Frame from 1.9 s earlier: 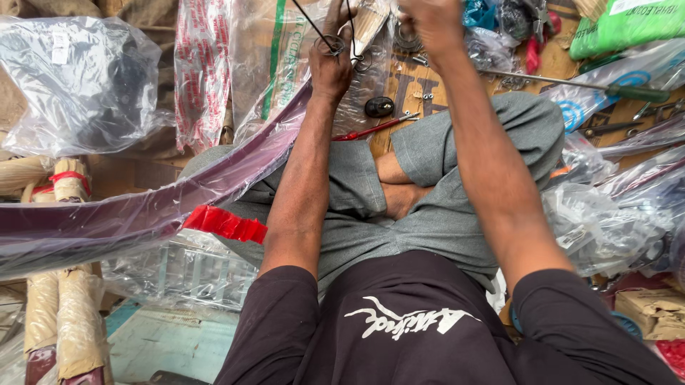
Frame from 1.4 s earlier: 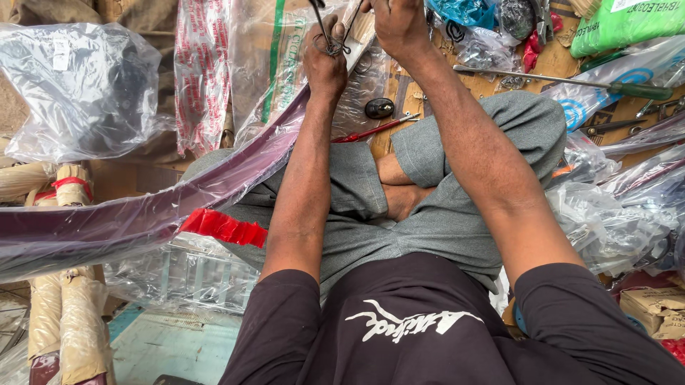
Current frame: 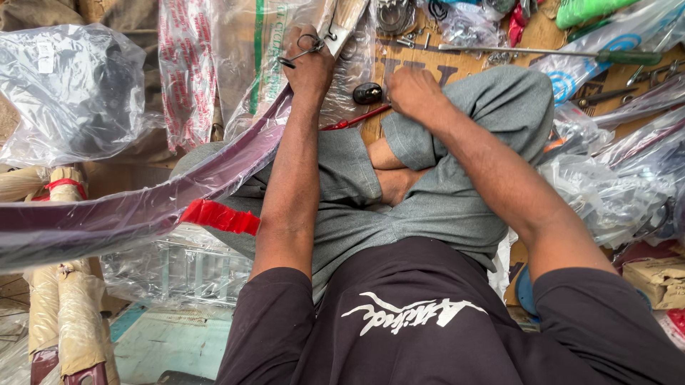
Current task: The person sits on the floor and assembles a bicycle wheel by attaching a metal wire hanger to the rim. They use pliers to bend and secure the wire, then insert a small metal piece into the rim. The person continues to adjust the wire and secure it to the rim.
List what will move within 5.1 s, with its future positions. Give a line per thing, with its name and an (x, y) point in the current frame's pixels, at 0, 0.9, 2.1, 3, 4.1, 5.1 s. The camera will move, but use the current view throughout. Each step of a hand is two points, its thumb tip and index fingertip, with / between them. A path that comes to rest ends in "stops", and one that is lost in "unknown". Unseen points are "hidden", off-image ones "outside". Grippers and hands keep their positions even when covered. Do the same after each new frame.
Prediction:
purple plastic-wrapped bicycle mudguard: (169, 200) (172, 208) (175, 215) (176, 215) (181, 216) (179, 221)
small metal bolt: (390, 102) (324, 35) (328, 33) (335, 30) hidden hidden
right hand: (399, 89)/(401, 89) (336, 30)/(329, 31) (344, 34)/(339, 36) (340, 30)/(343, 35) (340, 27)/(343, 32) (337, 36)/(352, 36)

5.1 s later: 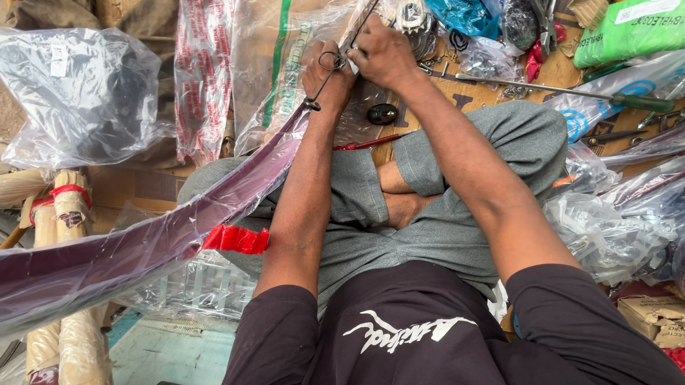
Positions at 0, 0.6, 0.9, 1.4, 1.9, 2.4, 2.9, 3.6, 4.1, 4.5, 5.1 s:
black V-shaped wire stay: (338, 58) (339, 58) (338, 58) (338, 57) (338, 56) (339, 62) (339, 60) (341, 61) (342, 52) (338, 38) (343, 20)
right hand: (354, 51)/(369, 53) (379, 48)/(361, 50) (373, 48)/(365, 52) (352, 56)/(359, 48) (365, 49)/(364, 52) (358, 57)/(360, 45) (355, 55)/(359, 49) (357, 58)/(359, 55) (357, 62)/(346, 42) (340, 39)/(332, 26) outside

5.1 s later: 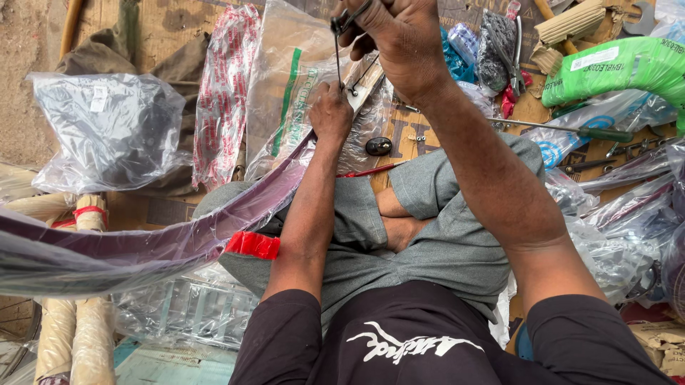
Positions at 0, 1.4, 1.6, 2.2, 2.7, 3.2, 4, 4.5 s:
black V-shaped wire stay: (342, 59) (338, 74) (344, 83) (346, 80) (343, 81) (344, 77) (347, 82) (358, 76)
left hand: (345, 89)/(341, 89) (344, 89)/(340, 88) (344, 92)/(341, 88) (345, 85)/(340, 85) (343, 83)/(341, 81) (343, 85)/(339, 73) (343, 87)/(334, 79) (348, 76)/(336, 86)
right hand: (356, 6)/(342, 16) (355, 67)/(346, 80) (360, 92)/(354, 101) (360, 86)/(361, 83) (356, 86)/(359, 86) (357, 88)/(360, 90) (355, 89)/(361, 86) (375, 68)/(374, 71)

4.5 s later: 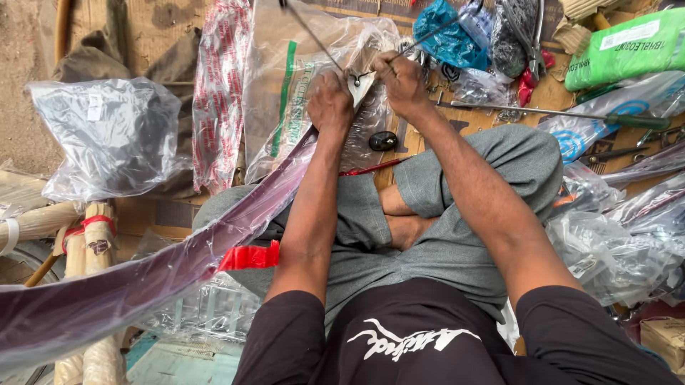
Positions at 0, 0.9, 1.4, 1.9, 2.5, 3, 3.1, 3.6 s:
purple plastic-wrapped bicycle mudguard: (198, 252) (270, 87) (531, 78) (478, 109) (462, 93) (463, 99) (457, 99) (443, 129)
black V-shaped wire stay: (356, 73) (429, 46) (503, 18) (389, 73) (387, 123) (389, 109) (399, 109) (404, 125)
metal pliers: (536, 45) (536, 45) (536, 45) (536, 45) (531, 40) (567, 40) (514, 92) (390, 158)
right hand: (373, 65)/(372, 68) (387, 108)/(390, 64) (346, 76)/(339, 49) (347, 87)/(345, 47) (514, 59)/(533, 42) (607, 38)/(593, 47) (558, 45)/(538, 56) (401, 171)/(391, 151)

